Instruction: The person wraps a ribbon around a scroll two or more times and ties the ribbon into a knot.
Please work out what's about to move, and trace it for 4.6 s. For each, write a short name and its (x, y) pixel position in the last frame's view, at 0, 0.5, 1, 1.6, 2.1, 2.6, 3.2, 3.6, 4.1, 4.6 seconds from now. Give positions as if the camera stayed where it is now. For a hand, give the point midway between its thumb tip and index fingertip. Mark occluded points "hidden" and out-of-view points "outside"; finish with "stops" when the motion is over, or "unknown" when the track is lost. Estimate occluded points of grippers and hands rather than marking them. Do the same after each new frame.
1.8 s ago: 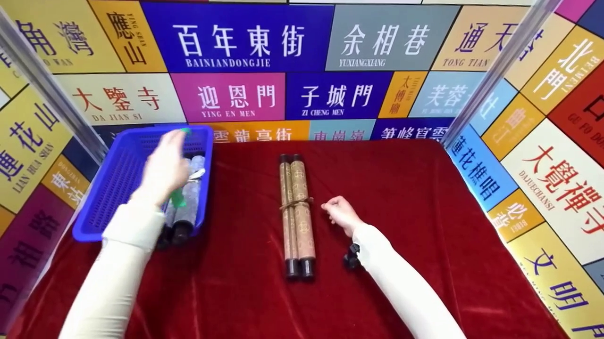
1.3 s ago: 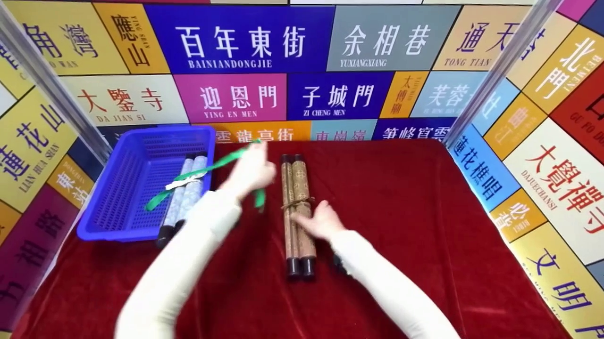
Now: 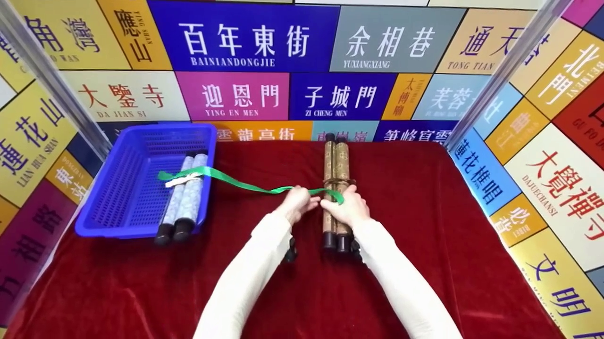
green satin ribbon: (257, 189) (257, 189) (252, 190) (255, 189) (260, 189) (252, 189) (251, 184) (250, 181) (265, 200) (271, 202)
brown and gold scroll: (337, 191) (347, 186) (346, 182) (340, 184) (313, 193) (290, 209) stops
left hand: (309, 187) (317, 183) (261, 189) (296, 197) (287, 198) (247, 189) (247, 173) (259, 178) (263, 185) (268, 178)
right hand: (343, 190) (351, 185) (350, 184) (344, 187) (318, 195) (297, 207) (313, 200) (317, 211) (331, 190) (357, 180)

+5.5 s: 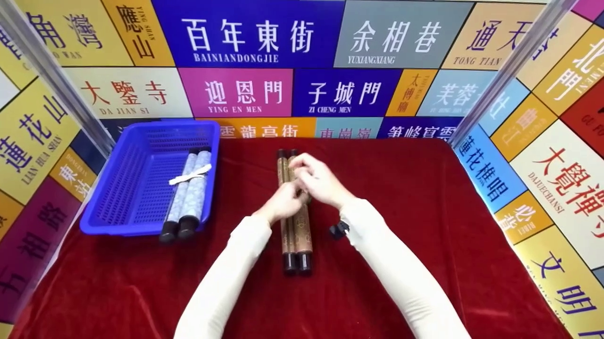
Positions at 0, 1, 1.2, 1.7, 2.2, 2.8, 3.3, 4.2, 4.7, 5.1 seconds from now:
left hand: (315, 189) (304, 178) (307, 180) (289, 178) (248, 181) (285, 195) (283, 190) (300, 178) stops
right hand: (301, 165) (304, 185) (303, 185) (316, 178) (335, 186) (312, 194) (315, 192) (303, 181) (302, 182) (300, 186)

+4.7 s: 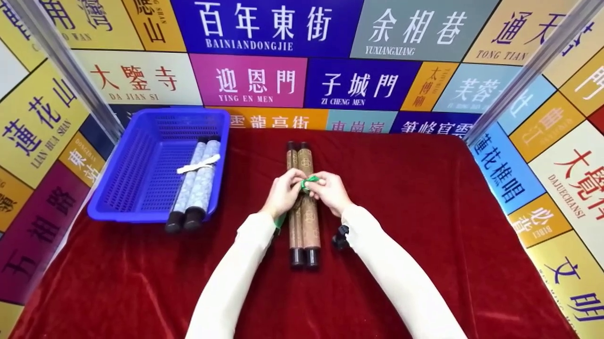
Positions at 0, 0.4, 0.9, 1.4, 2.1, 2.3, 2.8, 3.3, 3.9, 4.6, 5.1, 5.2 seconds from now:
left hand: (312, 176) (310, 177) (311, 179) (312, 180) (288, 188) (286, 186) (297, 188) (296, 183) (291, 183) (288, 185) (302, 196) (311, 204)
right hand: (313, 176) (311, 180) (317, 180) (312, 181) (336, 185) (337, 184) (329, 174) (322, 187) (328, 178) (332, 180) (337, 183) (342, 184)

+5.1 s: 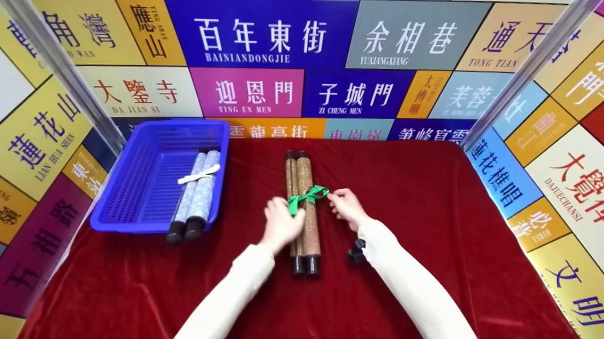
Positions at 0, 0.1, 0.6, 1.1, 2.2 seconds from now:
green satin ribbon: (308, 197) (308, 196) (302, 197) (295, 192) hidden
left hand: (301, 204) (310, 211) (317, 225) (296, 218) unknown
right hand: (336, 190) (341, 191) (348, 206) (349, 204) unknown

